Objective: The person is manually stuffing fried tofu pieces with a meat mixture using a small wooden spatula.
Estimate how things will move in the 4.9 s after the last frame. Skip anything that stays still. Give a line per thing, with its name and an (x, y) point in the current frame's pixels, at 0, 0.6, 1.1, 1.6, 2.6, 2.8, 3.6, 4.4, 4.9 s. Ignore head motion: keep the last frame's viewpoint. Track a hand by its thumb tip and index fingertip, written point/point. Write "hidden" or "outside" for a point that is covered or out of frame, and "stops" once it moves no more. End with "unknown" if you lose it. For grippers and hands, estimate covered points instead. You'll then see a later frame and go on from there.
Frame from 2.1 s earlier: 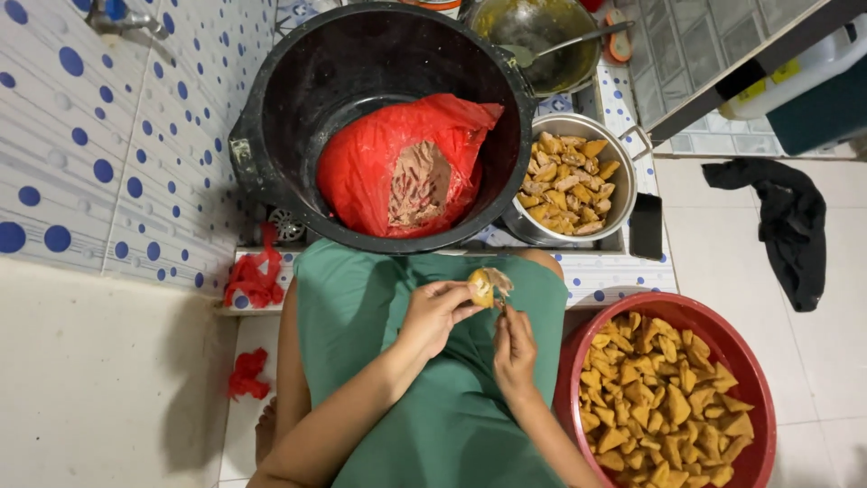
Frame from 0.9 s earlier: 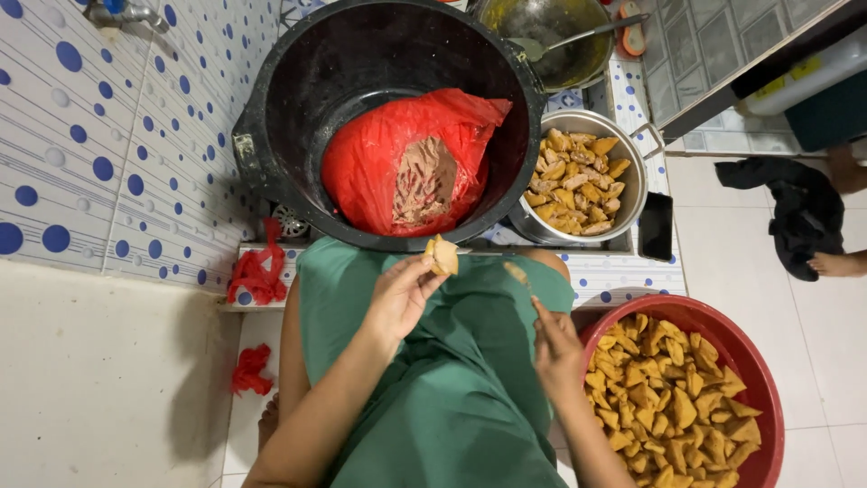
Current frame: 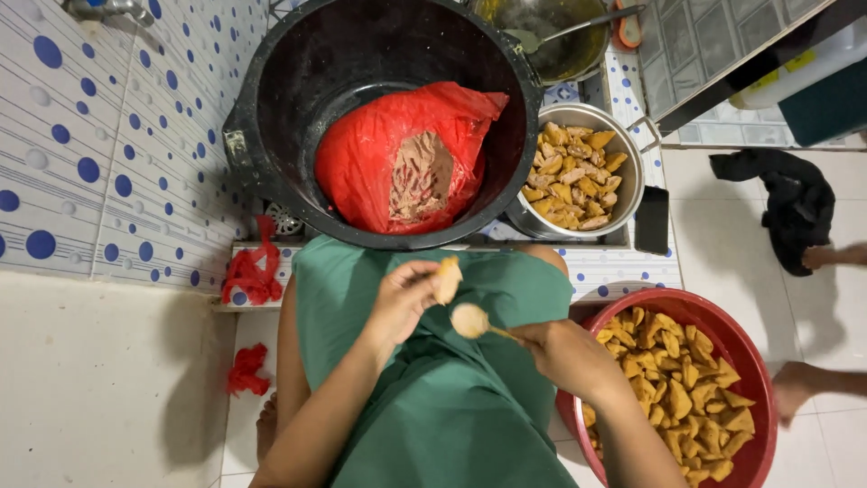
small gold spoon-like spatula: (493, 329) (491, 303) (496, 294) (495, 314) (493, 288) (490, 297) (487, 294) (496, 270) (637, 175)
fried tofu triangle: (446, 281) (450, 290) (448, 291) (440, 277) (455, 289) (452, 287) (454, 305) (485, 306) (619, 188)
left hand: (439, 278)/(438, 267) (447, 281)/(447, 279) (444, 287)/(444, 284) (436, 272)/(434, 270) (449, 280)/(449, 277) (448, 279)/(447, 276) (449, 296)/(451, 291) (469, 291)/(484, 309) (457, 258)/(467, 267)
right hand: (525, 343)/(506, 336) (517, 323)/(503, 314) (521, 323)/(508, 310) (520, 333)/(506, 323) (515, 307)/(504, 299) (513, 314)/(503, 304) (516, 316)/(503, 304) (498, 306)/(496, 287) (623, 195)/(630, 190)

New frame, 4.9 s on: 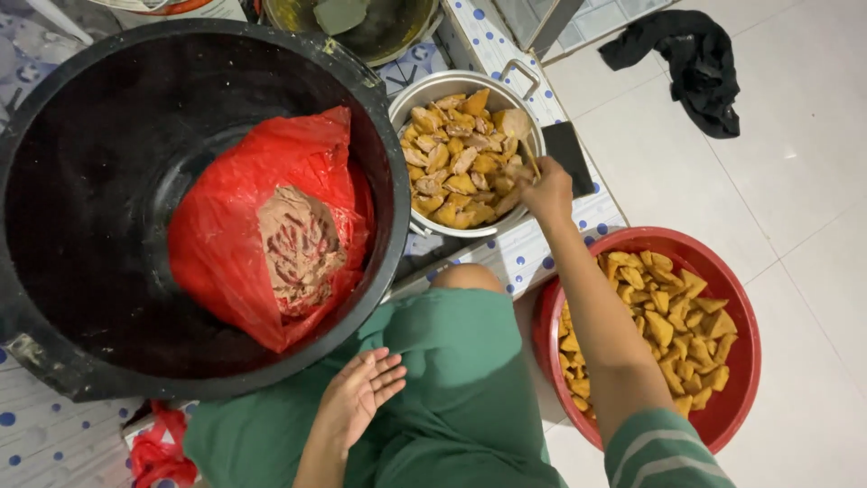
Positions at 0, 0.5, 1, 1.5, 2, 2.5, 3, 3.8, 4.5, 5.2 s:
small gold spoon-like spatula: (527, 149) (532, 107) (647, 273) (628, 343) (585, 313) (460, 366) (444, 379) (353, 365) (293, 209) (318, 254)
fried tofu triangle: hidden hidden hidden hidden (549, 367) (433, 411) (423, 426) (369, 400) (344, 376) (346, 370)
left hand: (369, 354)/(388, 352) (368, 351)/(382, 346) (361, 363)/(374, 353) (363, 369)/(374, 360) (454, 396)/(463, 386) (440, 430)/(417, 395) (412, 428)/(416, 410) (362, 400)/(363, 384) (343, 386)/(338, 368) (342, 379)/(340, 362)
right hand: (521, 179)/(527, 169) (517, 138)/(527, 127) (628, 295)/(641, 304) (619, 368)/(620, 364) (563, 362)/(576, 353) (442, 430)/(452, 398) (430, 432)/(432, 411) (378, 404)/(369, 394) (312, 221)/(296, 204) (293, 249)/(296, 224)

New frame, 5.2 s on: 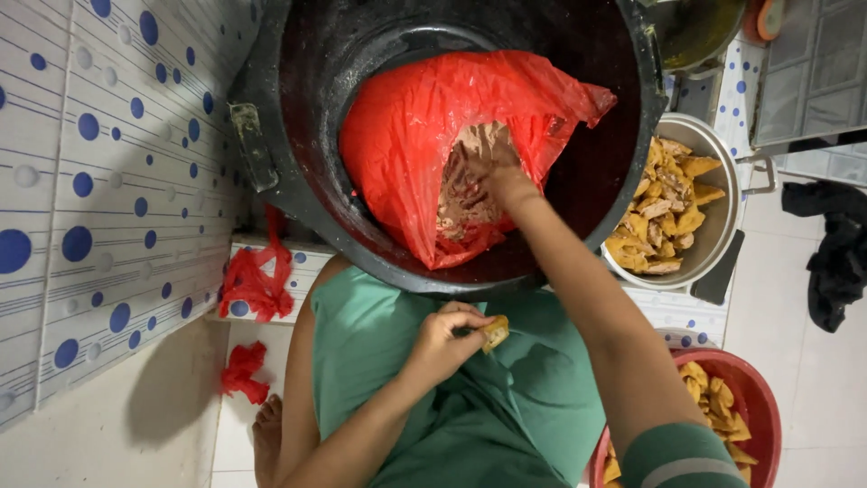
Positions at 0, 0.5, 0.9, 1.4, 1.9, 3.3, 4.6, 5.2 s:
small gold spoon-like spatula: (516, 211) (546, 278) (534, 342) (536, 363) (581, 360) (561, 405) (607, 363) (728, 242)
fried tofu triangle: (493, 332) (471, 285) (487, 297) (493, 309) (475, 283) (483, 335) (520, 361) (690, 220)
left hand: (484, 337)/(491, 322) (474, 309)/(472, 297) (496, 335)/(505, 337) (495, 349)/(503, 349) (475, 334)/(482, 326) (505, 372)/(510, 351) (516, 357)/(535, 378) (504, 325)/(511, 320)
right hand: (483, 188)/(494, 166) (579, 313)/(562, 287) (553, 389)/(550, 362) (561, 398)/(556, 383) (581, 404)/(594, 384) (595, 446)/(574, 414) (591, 416)/(592, 389) (699, 268)/(718, 242)

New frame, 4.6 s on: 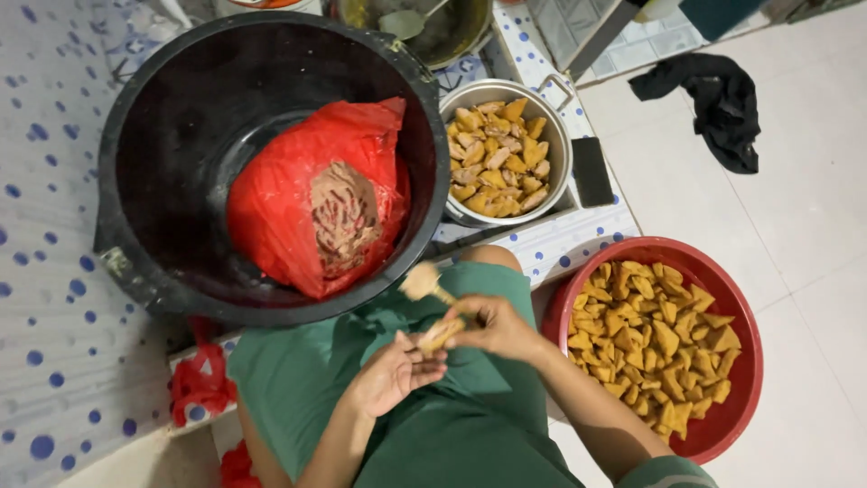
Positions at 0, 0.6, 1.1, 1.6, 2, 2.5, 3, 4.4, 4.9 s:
small gold spoon-like spatula: (442, 294) (557, 153) (693, 288) (697, 330) (685, 323) (586, 293) (490, 314) (397, 226) (363, 184)
fried tofu triangle: (439, 336) (534, 151) stops
fried tofu triangle: hidden hidden hidden hidden hidden (543, 316) (455, 344) (388, 320) (387, 317)
left hand: (401, 331)/(437, 341) (386, 311)/(401, 305) (386, 314)/(397, 308) (383, 315)/(391, 309) (384, 318)/(395, 312) (478, 348)/(471, 319) (467, 376)/(445, 336) (386, 323)/(382, 316) (386, 323)/(382, 315)
right hand: (449, 342)/(442, 320) (549, 185)/(551, 157) (653, 305)/(661, 307) (672, 347)/(681, 343) (677, 346)/(672, 348) (545, 322)/(551, 311) (459, 358)/(463, 349) (418, 245)/(411, 235) (375, 202)/(378, 206)

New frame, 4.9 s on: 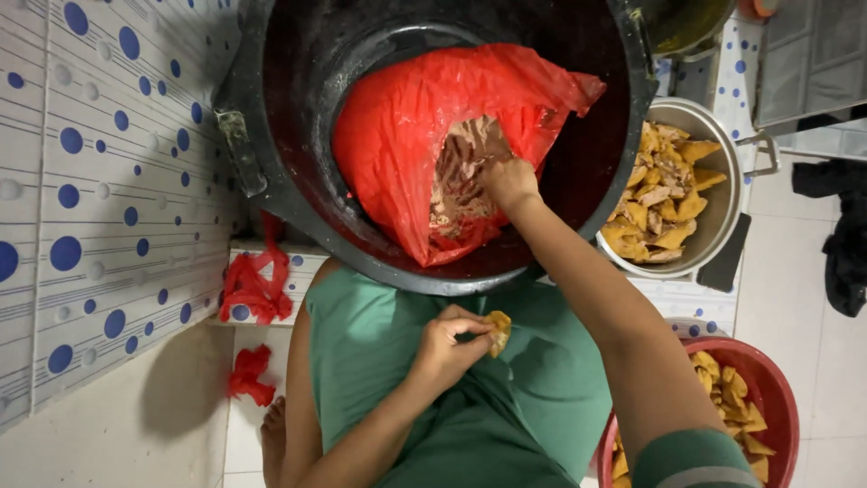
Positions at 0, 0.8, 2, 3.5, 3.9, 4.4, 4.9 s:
small gold spoon-like spatula: (496, 152) hidden (523, 265) (540, 300) (542, 313) (555, 297) (578, 273)
fried tofu triangle: (497, 332) (499, 329) (489, 260) (502, 272) (492, 269) (502, 297) (510, 304)
left hand: (494, 338)/(492, 327) (497, 336)/(495, 324) (474, 251)/(472, 254) (499, 282)/(493, 265) (480, 269)/(481, 259) (498, 283)/(505, 274) (504, 298)/(515, 289)
right hand: (499, 178)/(498, 183) (519, 188)/(517, 185) (566, 303)/(547, 283) (578, 320)/(559, 304) (586, 329)/(566, 317) (596, 324)/(575, 307) (609, 305)/(592, 289)

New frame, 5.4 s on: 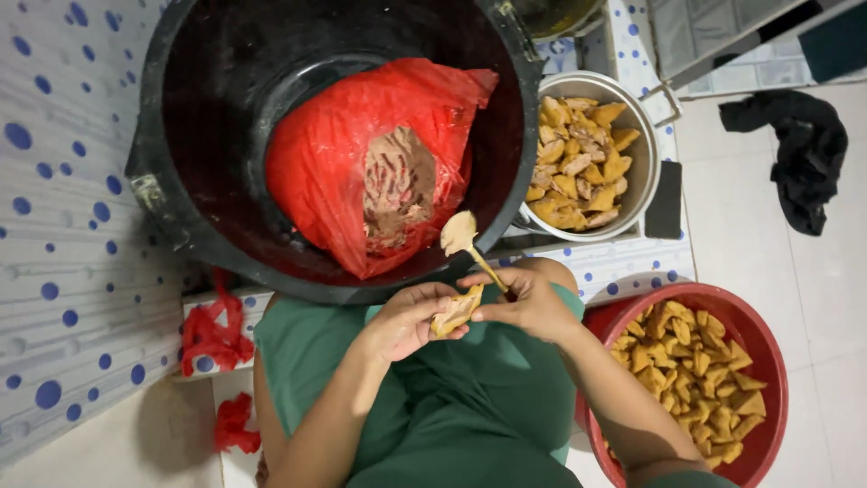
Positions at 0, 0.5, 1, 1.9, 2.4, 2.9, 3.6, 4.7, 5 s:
small gold spoon-like spatula: (477, 256) (580, 211) (576, 173) (653, 352) (652, 353) (645, 330) (554, 332) (547, 350) (534, 365)
fried tofu triangle: (457, 312) (539, 253) (546, 199) hidden hidden hidden hidden hidden hidden
fried tofu triangle: hidden hidden hidden hidden hidden (588, 393) (510, 380) (493, 376) (493, 360)
left hand: (451, 300)/(460, 296) (451, 304)/(463, 285) (445, 295)/(457, 276) (437, 288)/(449, 272) (437, 288)/(446, 271) (575, 403)/(574, 359) (501, 384)/(505, 358) (490, 374)/(487, 359) (492, 359)/(484, 344)
right hand: (465, 318)/(459, 277) (547, 262)/(555, 244) (550, 197)/(560, 191) (614, 365)/(632, 373) (613, 361)/(633, 371) (594, 385)/(625, 380) (516, 381)/(524, 367) (531, 379)/(524, 377) (540, 390)/(518, 375)

